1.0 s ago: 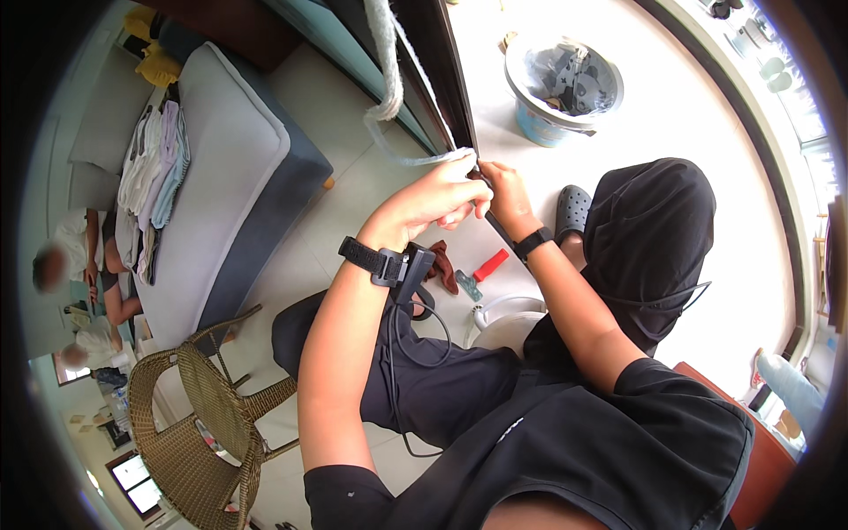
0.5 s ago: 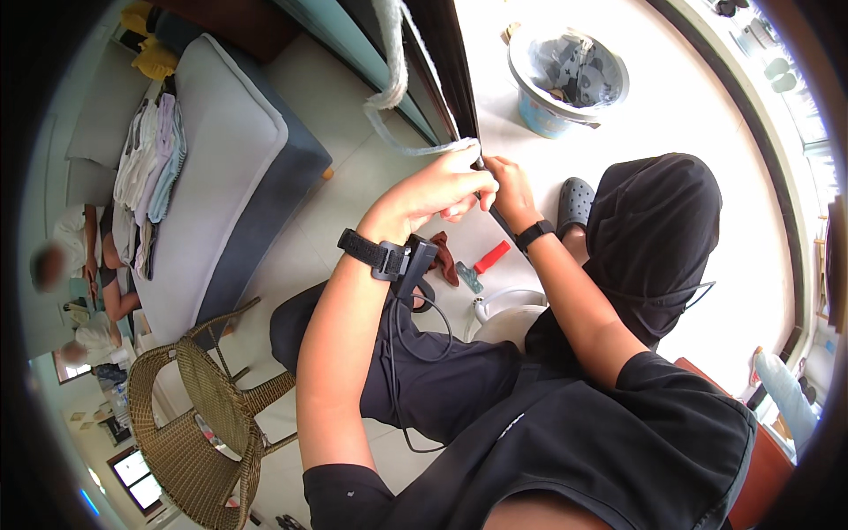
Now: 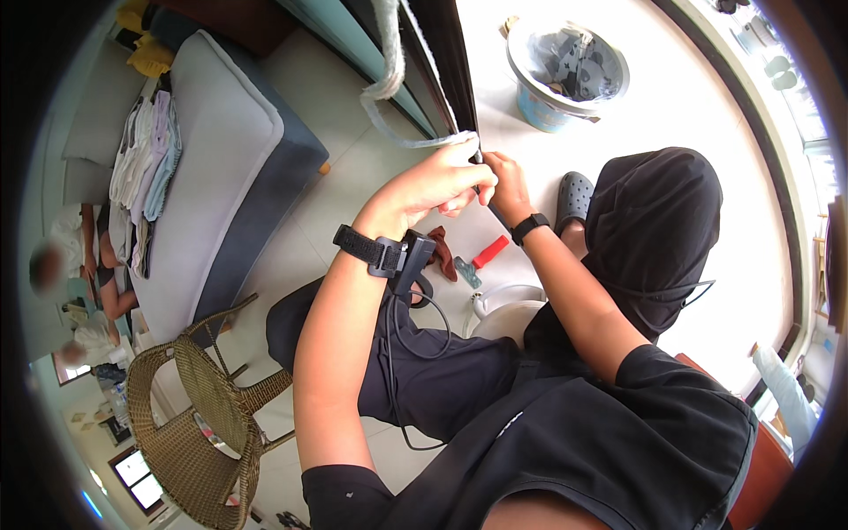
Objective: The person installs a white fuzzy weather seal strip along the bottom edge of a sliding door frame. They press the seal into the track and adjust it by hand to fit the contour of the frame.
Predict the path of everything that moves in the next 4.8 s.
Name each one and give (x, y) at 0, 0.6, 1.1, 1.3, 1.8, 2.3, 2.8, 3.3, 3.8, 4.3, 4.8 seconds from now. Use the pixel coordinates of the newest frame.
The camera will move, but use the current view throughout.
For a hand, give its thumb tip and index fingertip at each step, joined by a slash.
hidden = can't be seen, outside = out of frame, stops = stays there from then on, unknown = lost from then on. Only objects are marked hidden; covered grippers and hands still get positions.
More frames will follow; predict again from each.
white fuzzy weather seal strip: (391, 82) (327, 79) (309, 88) (308, 91) (320, 96) (347, 81) (382, 92) (412, 78) (488, 110) (565, 177) (571, 184)
left hand: (489, 178)/(489, 166) (480, 177)/(475, 142) (484, 176)/(483, 152) (482, 175)/(480, 150) (486, 178)/(483, 144) (485, 177)/(480, 145) (475, 183)/(472, 144) (534, 170)/(479, 132) (518, 177)/(482, 155) stops
right hand: (480, 168)/(477, 153) (472, 164)/(477, 152) (473, 161)/(475, 149) (472, 162)/(474, 149) (474, 160)/(477, 150) (471, 157)/(471, 142) (481, 150)/(483, 133) (484, 141)/(482, 116) (494, 142)/(485, 133) (530, 197)/(518, 190) (538, 213)/(525, 200)

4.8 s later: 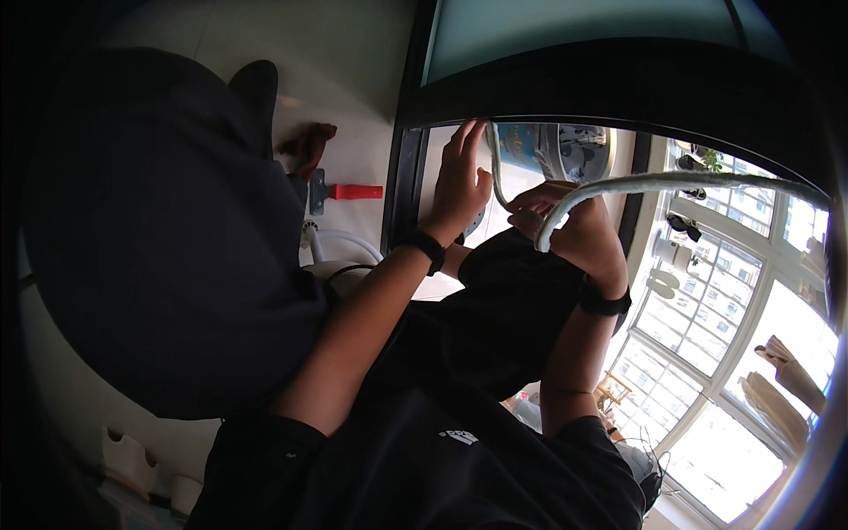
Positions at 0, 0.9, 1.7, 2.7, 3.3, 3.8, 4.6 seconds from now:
white fuzzy weather seal strip: (549, 225) (531, 255) (517, 278) (516, 292) (520, 283) (523, 282) (533, 270)
left hand: (480, 168)/(484, 121) (492, 136)/(490, 123) (494, 130)/(488, 128) (481, 138)/(482, 122) (465, 139)/(463, 128) (474, 120)/(493, 120) (476, 123)/(483, 118)
right hand: (516, 224)/(518, 204) (489, 226)/(490, 208) (470, 230)/(471, 204) (479, 225)/(471, 201) (481, 232)/(481, 204) (486, 227)/(487, 209) (500, 213)/(499, 188)

